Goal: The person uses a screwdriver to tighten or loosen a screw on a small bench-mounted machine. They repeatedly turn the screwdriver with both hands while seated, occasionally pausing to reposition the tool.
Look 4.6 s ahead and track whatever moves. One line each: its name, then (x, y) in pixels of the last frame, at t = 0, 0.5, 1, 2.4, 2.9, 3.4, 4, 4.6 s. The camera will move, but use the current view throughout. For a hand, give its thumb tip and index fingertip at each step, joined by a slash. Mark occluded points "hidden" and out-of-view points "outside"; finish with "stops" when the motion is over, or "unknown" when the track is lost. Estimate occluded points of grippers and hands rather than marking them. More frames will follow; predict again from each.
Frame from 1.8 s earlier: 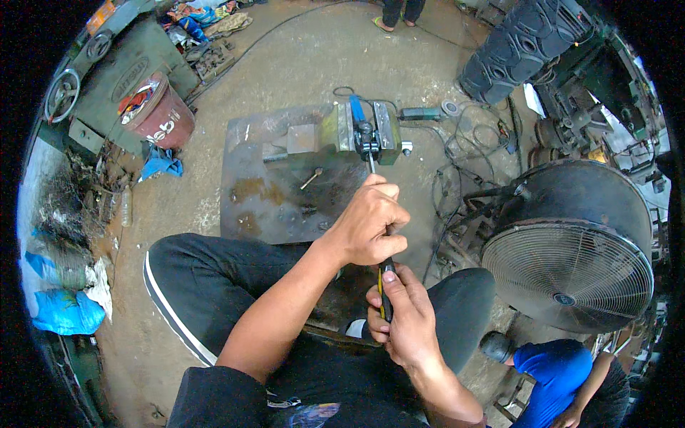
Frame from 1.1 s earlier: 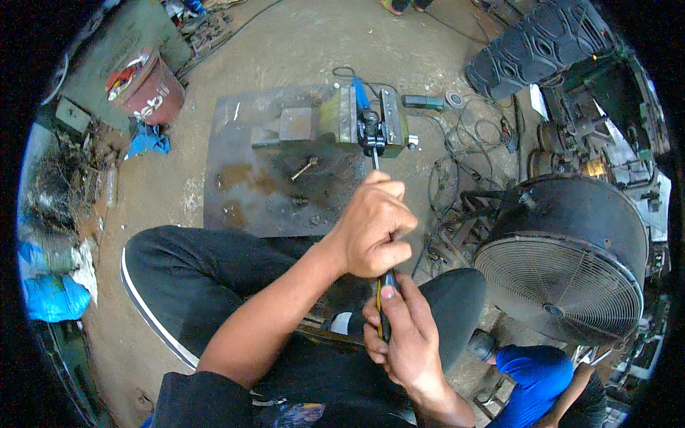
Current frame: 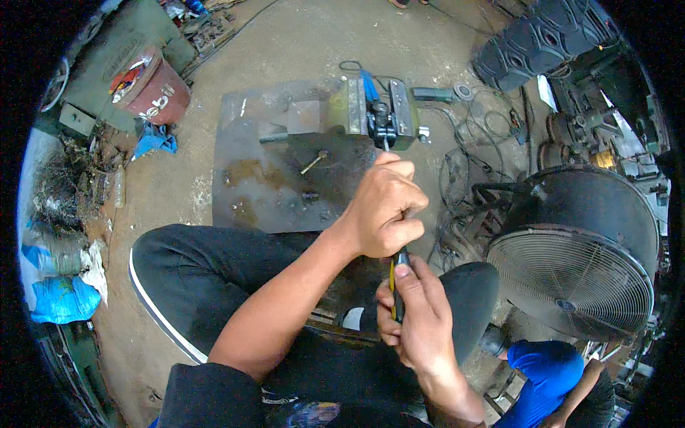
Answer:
long metal file (screwdriver-like) with black and yellow handle: (399, 257) (399, 253) (396, 256) (399, 276) (398, 275) (397, 270) (400, 253) (395, 269)
right hand: (402, 270)/(390, 275) (399, 274)/(389, 280) (398, 274)/(384, 279) (390, 276)/(382, 284) (390, 277)/(383, 288) (388, 274)/(380, 282) (401, 272)/(388, 274) (391, 274)/(377, 278)

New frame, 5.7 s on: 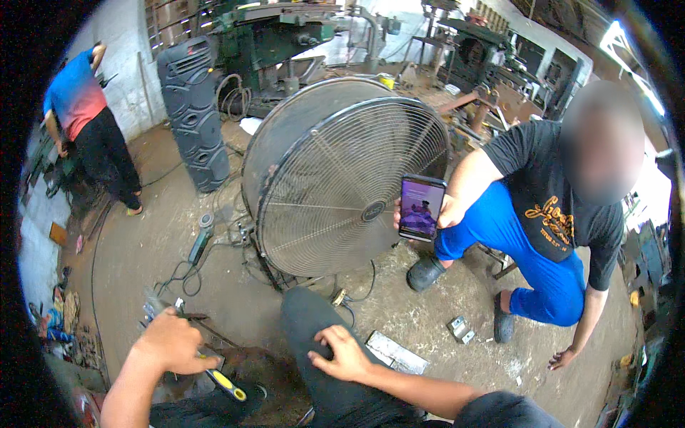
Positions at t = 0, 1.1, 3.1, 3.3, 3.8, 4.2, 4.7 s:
long metal file (screwdriver-like) with black and yellow handle: (207, 369) (251, 298) (232, 311) (233, 309) (242, 288) (227, 288) (210, 281)
left hand: (215, 365)/(187, 351) (255, 299)/(231, 294) (238, 325)/(222, 314) (242, 323)/(227, 311) (250, 303)/(236, 290) (236, 304)/(223, 290) (219, 299)/(201, 287)
right hand: (312, 355)/(319, 339) (389, 345)/(401, 347) (389, 345)/(400, 349) (389, 344)/(400, 348) (391, 341)/(403, 344) (391, 340)/(403, 343) (368, 327)/(382, 331)

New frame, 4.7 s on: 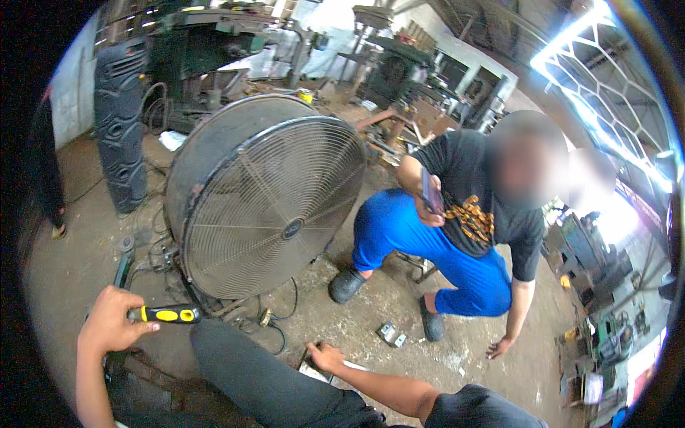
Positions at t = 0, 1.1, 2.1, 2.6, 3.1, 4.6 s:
long metal file (screwdriver-like) with black and yellow handle: (142, 314) (165, 398) (157, 393) (157, 390) (153, 392) (149, 387)
left hand: (154, 332)/(135, 321) (180, 414)/(164, 403) (163, 361)/(150, 366) (162, 361)/(152, 364) (160, 360)/(149, 363) (153, 358)/(146, 360)
right hand: (302, 344)/(315, 345) (174, 409)/(175, 414) (161, 403)/(161, 409) (164, 400)/(168, 410) (157, 400)/(162, 413) (154, 397)/(162, 410)

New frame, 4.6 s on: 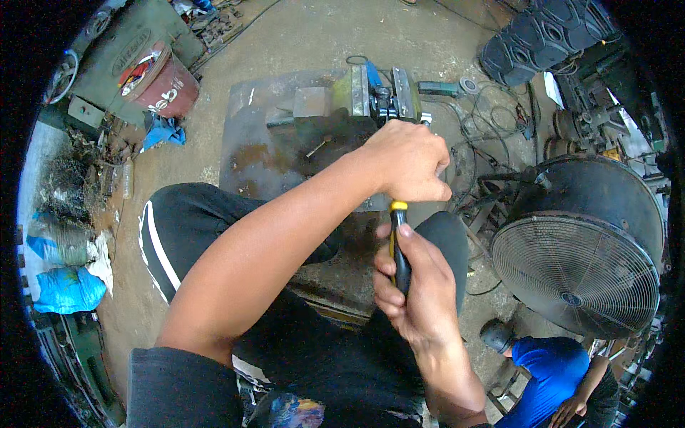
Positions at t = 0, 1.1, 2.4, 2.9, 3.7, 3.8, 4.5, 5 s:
long metal file (screwdriver-like) with black and yellow handle: (398, 204) (387, 250) (395, 235) (395, 215) (396, 209) stops
left hand: (439, 200)/(423, 184) (419, 240)/(409, 227) (403, 221)/(390, 202) (436, 204)/(416, 186) (438, 195)/(416, 179) stops
right hand: (407, 231)/(381, 239) (387, 268)/(371, 275) (400, 260)/(403, 248) (398, 249)/(396, 235) (389, 241)/(383, 226) (390, 240)/(383, 227) (393, 240)/(381, 229) (392, 245)/(380, 234)

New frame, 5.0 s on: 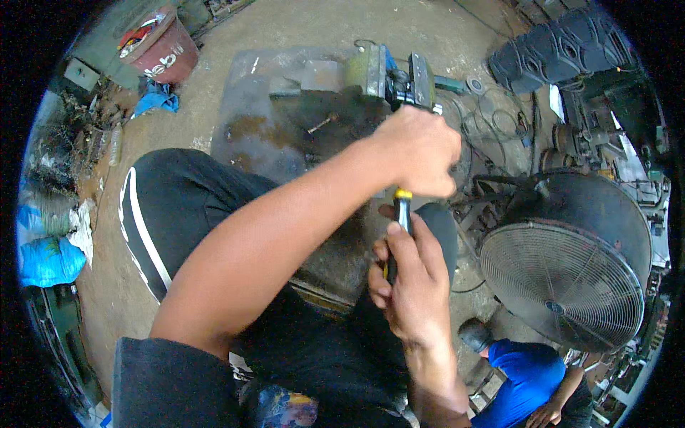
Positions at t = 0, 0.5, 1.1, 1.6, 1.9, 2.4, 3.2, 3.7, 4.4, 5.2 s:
long metal file (screwdriver-like) with black and yellow handle: (402, 194) (400, 195) (407, 209) (404, 198) (407, 216) (396, 206) (385, 263) (385, 250) (377, 246) (421, 278)
left hand: (444, 185)/(426, 168) (444, 185)/(427, 168) (447, 190)/(439, 173) (438, 186)/(433, 171) (436, 194)/(434, 179) (430, 188)/(428, 175) (413, 252)/(411, 238) (387, 186)/(378, 133) (366, 161)/(369, 112) (221, 267)/(204, 204)
right hand: (397, 235)/(383, 222) (395, 231)/(379, 221) (396, 236)/(380, 233) (391, 229)/(376, 226) (395, 235)/(379, 235) (386, 231)/(372, 231) (364, 284)/(364, 286) (364, 288)/(366, 284) (362, 279)/(365, 273) (403, 313)/(414, 298)

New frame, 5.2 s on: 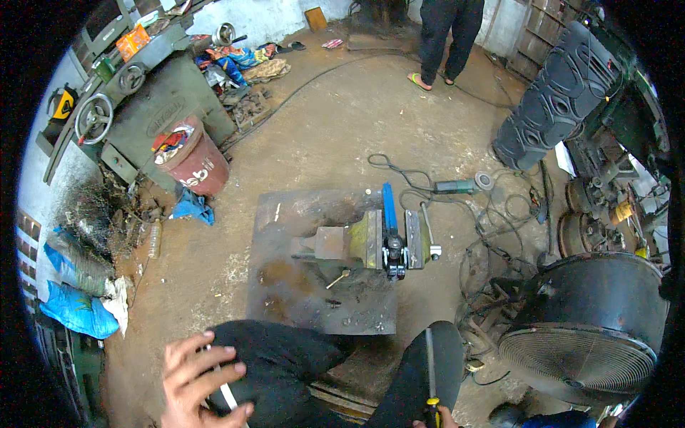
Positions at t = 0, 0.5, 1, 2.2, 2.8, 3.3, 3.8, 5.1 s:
long metal file (screwdriver-like) with black and yellow handle: (432, 389) (445, 376) (452, 376) (479, 323) (469, 360) (444, 370) (388, 335) (410, 351)
left hand: (259, 403)/(246, 368) outside/(279, 420) (252, 418)/(262, 417) (269, 417)/(285, 420) outside (247, 389)/(245, 401) outside (299, 398)/(287, 394)
right hand: (415, 419)/(426, 406) (436, 408)/(437, 400) (445, 403)/(445, 398) (471, 402)/(471, 395) (457, 402)/(457, 393) (435, 395)/(435, 395) (388, 368)/(390, 366) (389, 381)/(390, 385)

